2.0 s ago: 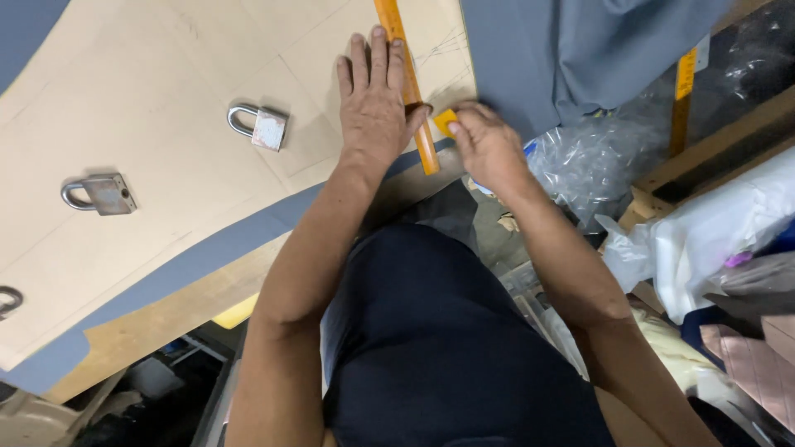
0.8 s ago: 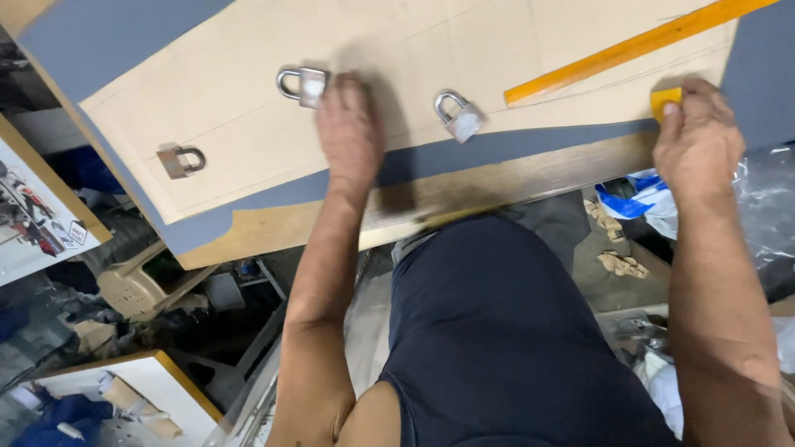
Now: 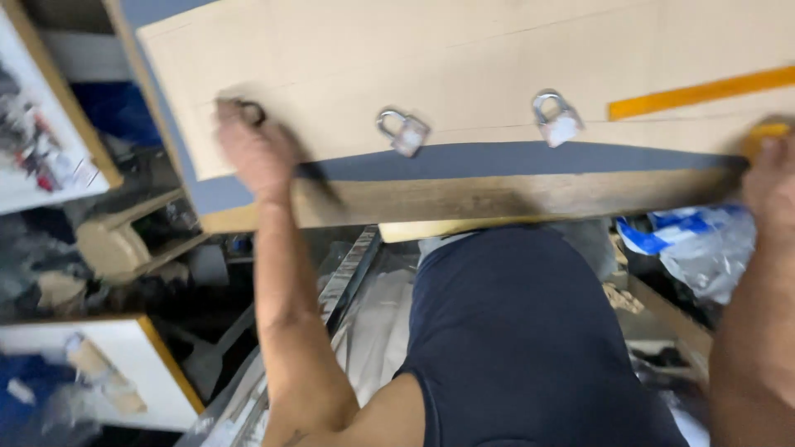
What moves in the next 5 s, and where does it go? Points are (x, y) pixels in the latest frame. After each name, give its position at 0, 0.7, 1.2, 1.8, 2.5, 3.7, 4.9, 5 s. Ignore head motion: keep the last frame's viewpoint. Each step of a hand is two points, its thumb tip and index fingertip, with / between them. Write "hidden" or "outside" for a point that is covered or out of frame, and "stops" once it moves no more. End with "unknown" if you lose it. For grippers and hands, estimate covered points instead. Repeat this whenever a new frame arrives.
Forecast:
orange ruler: (708, 91) (708, 91) (708, 91) (708, 91) (749, 75) (764, 66) (787, 69) (787, 69)
yellow tailor's chalk: (764, 137) (773, 123) (631, 86) (609, 15) (643, 2) outside outside outside
beige paper trouser pattern: (472, 62) (472, 62) (472, 62) (472, 62) (472, 62) (560, 27) (637, 89) (626, 82)
brownish padlock: (241, 113) (256, 125) (245, 134) stops
left hand: (261, 133)/(245, 100) (308, 99)/(292, 90) (628, 101)/(625, 78) (604, 13)/(596, 26) (640, 3)/(626, 15) outside outside outside
right hand: (762, 145)/(772, 139) (778, 130)/(770, 127) (635, 121)/(646, 98) (720, 116)/(791, 112) (739, 65)/outside (743, 57)/outside (726, 80)/outside (740, 67)/outside

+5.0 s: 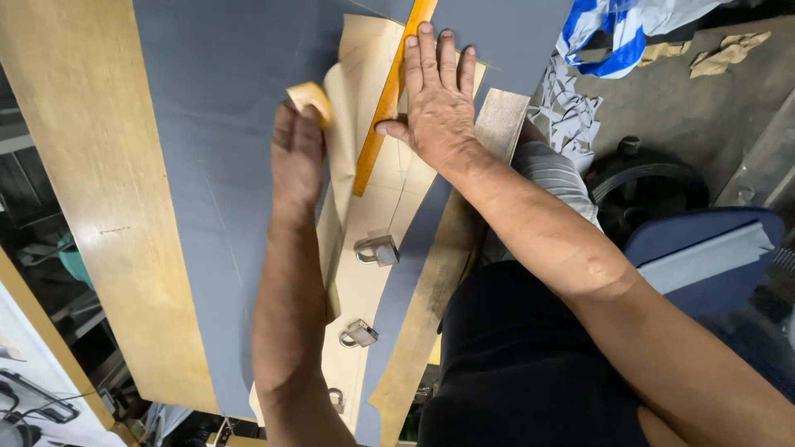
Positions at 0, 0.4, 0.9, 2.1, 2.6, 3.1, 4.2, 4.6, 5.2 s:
yellow tailor's chalk: (311, 102) (323, 81) (361, 67) hidden (383, 26) (388, 21) (406, 21) (414, 7) (404, 242)
beige paper trouser pattern: (354, 230) (356, 229) (352, 231) (313, 246) stops
left hand: (309, 110)/(316, 115) (325, 102)/(323, 104) (354, 97)/(359, 96) outside (381, 40)/(367, 60) (386, 36)/(373, 35) (398, 34)/(383, 52) (415, 25)/(401, 33) (403, 255)/(398, 242)
right hand: (375, 130)/(412, 41) (376, 132)/(411, 40) (377, 133)/(411, 40) (377, 133)/(411, 40) (377, 131)/(413, 37) (377, 130)/(412, 38) (383, 128)/(423, 39) (389, 129)/(424, 40) (453, 63)/(418, 50)

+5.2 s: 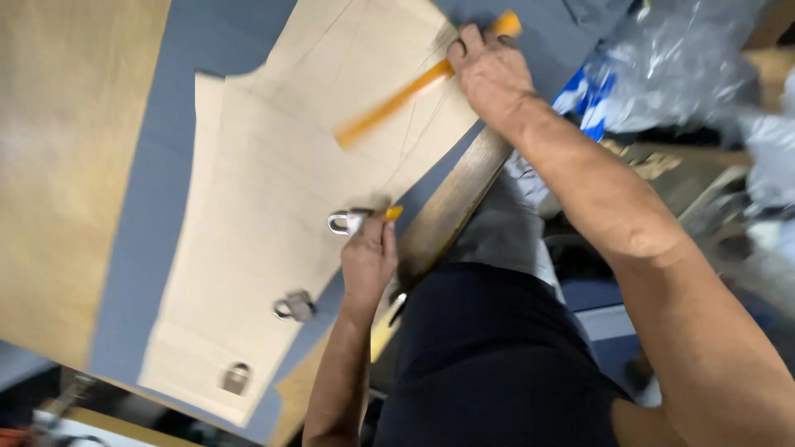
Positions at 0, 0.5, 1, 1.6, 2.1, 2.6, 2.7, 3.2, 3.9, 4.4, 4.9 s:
orange ruler: (429, 78) outside (418, 21) (408, 17) (426, 14) (422, 5) (421, 4) (423, 7) (424, 11) (424, 15) (445, 8)
yellow tailor's chalk: (393, 214) (470, 170) (454, 93) (488, 24) outside outside outside outside outside outside outside
left hand: (389, 224)/(386, 212) (466, 177)/(460, 174) (445, 98)/(446, 95) (427, 60)/(429, 22) (455, 36)/outside (452, 31)/outside (453, 32)/outside (453, 34)/outside (452, 38)/outside (454, 40)/outside (478, 30)/outside
right hand: (483, 74)/(460, 51) outside (475, 43)/(476, 46) (483, 28)/(484, 29) outside outside outside outside outside outside outside

